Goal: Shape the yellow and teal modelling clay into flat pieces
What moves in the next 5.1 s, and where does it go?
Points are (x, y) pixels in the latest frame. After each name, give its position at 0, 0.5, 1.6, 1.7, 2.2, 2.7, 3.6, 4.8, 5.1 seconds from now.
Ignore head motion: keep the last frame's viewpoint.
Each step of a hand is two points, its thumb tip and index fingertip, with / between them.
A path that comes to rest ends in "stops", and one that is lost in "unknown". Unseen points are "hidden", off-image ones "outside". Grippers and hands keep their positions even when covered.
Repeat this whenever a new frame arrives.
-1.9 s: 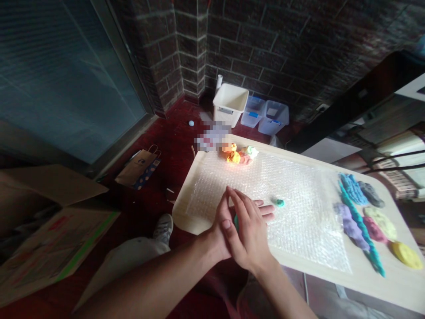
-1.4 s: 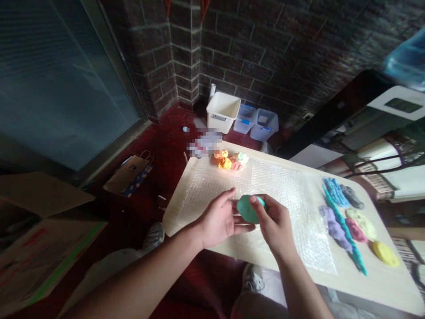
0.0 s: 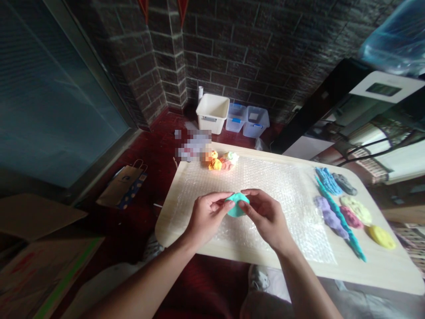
large teal clay disc: (237, 204) (216, 202) (214, 218) (214, 211) hidden hidden (258, 196) (258, 195) (257, 199)
left hand: (237, 202)/(236, 195) (206, 179)/(226, 181) (207, 181)/(241, 192) (210, 179)/(241, 186) (218, 178)/(251, 179) (237, 183)/(268, 190) (264, 202)/(259, 200) (257, 199)/(253, 204) (258, 198)/(256, 202)
right hand: (240, 203)/(239, 194) (239, 216)/(235, 200) (194, 219)/(194, 187) (196, 213)/(200, 178) (208, 205)/(208, 184) (237, 209)/(234, 184) (271, 194)/(268, 196) (263, 201)/(261, 200) (262, 202)/(259, 198)

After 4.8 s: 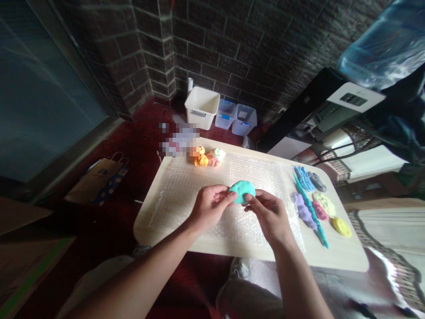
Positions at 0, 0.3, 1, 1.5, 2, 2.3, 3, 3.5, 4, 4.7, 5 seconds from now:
large teal clay disc: (242, 191) (241, 195) (243, 201) (243, 201) (242, 197) (242, 193) (237, 197) (223, 207) (229, 198) (230, 201) (221, 201)
left hand: (240, 195)/(236, 200) (241, 194)/(239, 198) (241, 198)/(242, 187) (240, 196)/(243, 189) (242, 197)/(243, 183) (241, 194)/(235, 178) (224, 177)/(237, 181) (214, 176)/(230, 181) (232, 189)/(240, 186) (214, 178)/(233, 187) (216, 177)/(232, 182)
right hand: (246, 197)/(245, 196) (244, 198)/(242, 194) (248, 198)/(245, 188) (245, 201)/(242, 191) (244, 204)/(245, 184) (243, 203)/(248, 180) (243, 203)/(238, 189) (231, 214)/(226, 203) (249, 194)/(252, 191) (234, 207)/(230, 203) (262, 192)/(262, 187)

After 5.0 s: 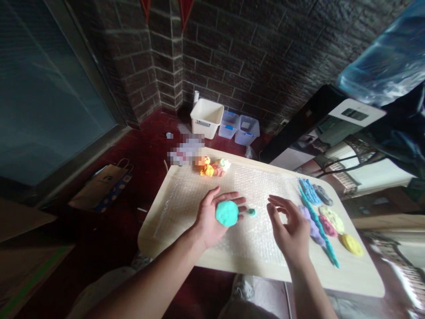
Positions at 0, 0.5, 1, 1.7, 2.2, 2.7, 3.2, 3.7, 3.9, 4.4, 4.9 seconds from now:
large teal clay disc: (226, 213) (219, 208) stops
small teal clay piece: (252, 212) (248, 219) (266, 215) (262, 215) (262, 213) (262, 212) (261, 210) (265, 216) (272, 217) (263, 215) (259, 215)
left hand: (221, 188)/(237, 194) (215, 187)/(227, 190) stops
right hand: (267, 205)/(267, 199) (243, 220)/(239, 214) (262, 199)/(261, 215) (260, 198)/(259, 214) (264, 197)/(263, 219) (260, 200)/(260, 204) (265, 203)/(259, 202) (259, 205)/(263, 217) (264, 203)/(269, 220) (258, 202)/(262, 216) (255, 203)/(252, 204)

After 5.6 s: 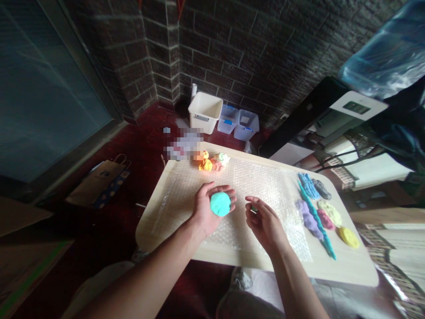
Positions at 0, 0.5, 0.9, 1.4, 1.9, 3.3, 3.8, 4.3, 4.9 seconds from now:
small teal clay piece: (254, 209) (255, 205) (259, 210) (263, 213) (256, 210) (251, 211) (259, 214) (257, 212) (254, 208)
right hand: (251, 201)/(248, 199) (255, 199)/(250, 200) (254, 199)/(252, 206) (262, 196)/(262, 213) (255, 196)/(250, 208) (248, 200)/(247, 208) (254, 198)/(258, 216) (260, 196)/(265, 218) (254, 203)/(254, 205)

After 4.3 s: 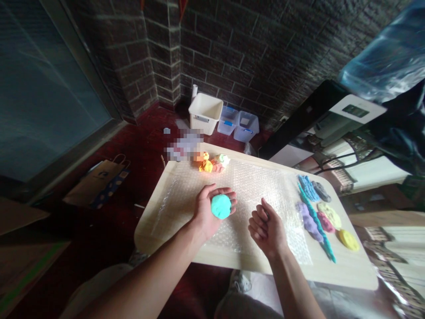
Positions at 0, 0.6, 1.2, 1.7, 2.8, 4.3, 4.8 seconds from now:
large teal clay disc: (221, 206) (221, 206) (221, 206) (221, 207) (222, 207) (232, 219) (230, 216)
small teal clay piece: (257, 214) (254, 210) (255, 211) (255, 210) hidden (250, 203) (249, 205)
left hand: (217, 185)/(229, 190) (217, 186)/(229, 190) (218, 185)/(230, 190) (218, 185)/(231, 190) (219, 186)/(230, 189) (249, 201)/(249, 207) (251, 205)/(248, 206)
right hand: (261, 198)/(265, 220) (255, 205)/(254, 207) (257, 205)/(253, 209) (258, 207)/(254, 207) (259, 199)/(266, 224) (248, 210)/(249, 201) (249, 212)/(247, 202)

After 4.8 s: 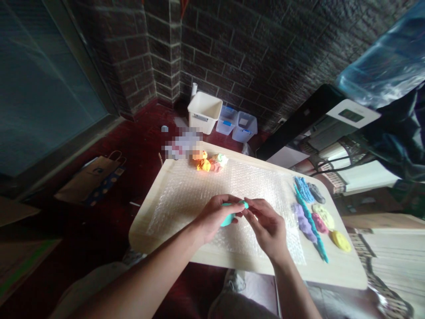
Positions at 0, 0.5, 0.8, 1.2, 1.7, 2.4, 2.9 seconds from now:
right hand: (246, 212)/(245, 201) (248, 215)/(244, 210) (250, 211)/(246, 208) stops

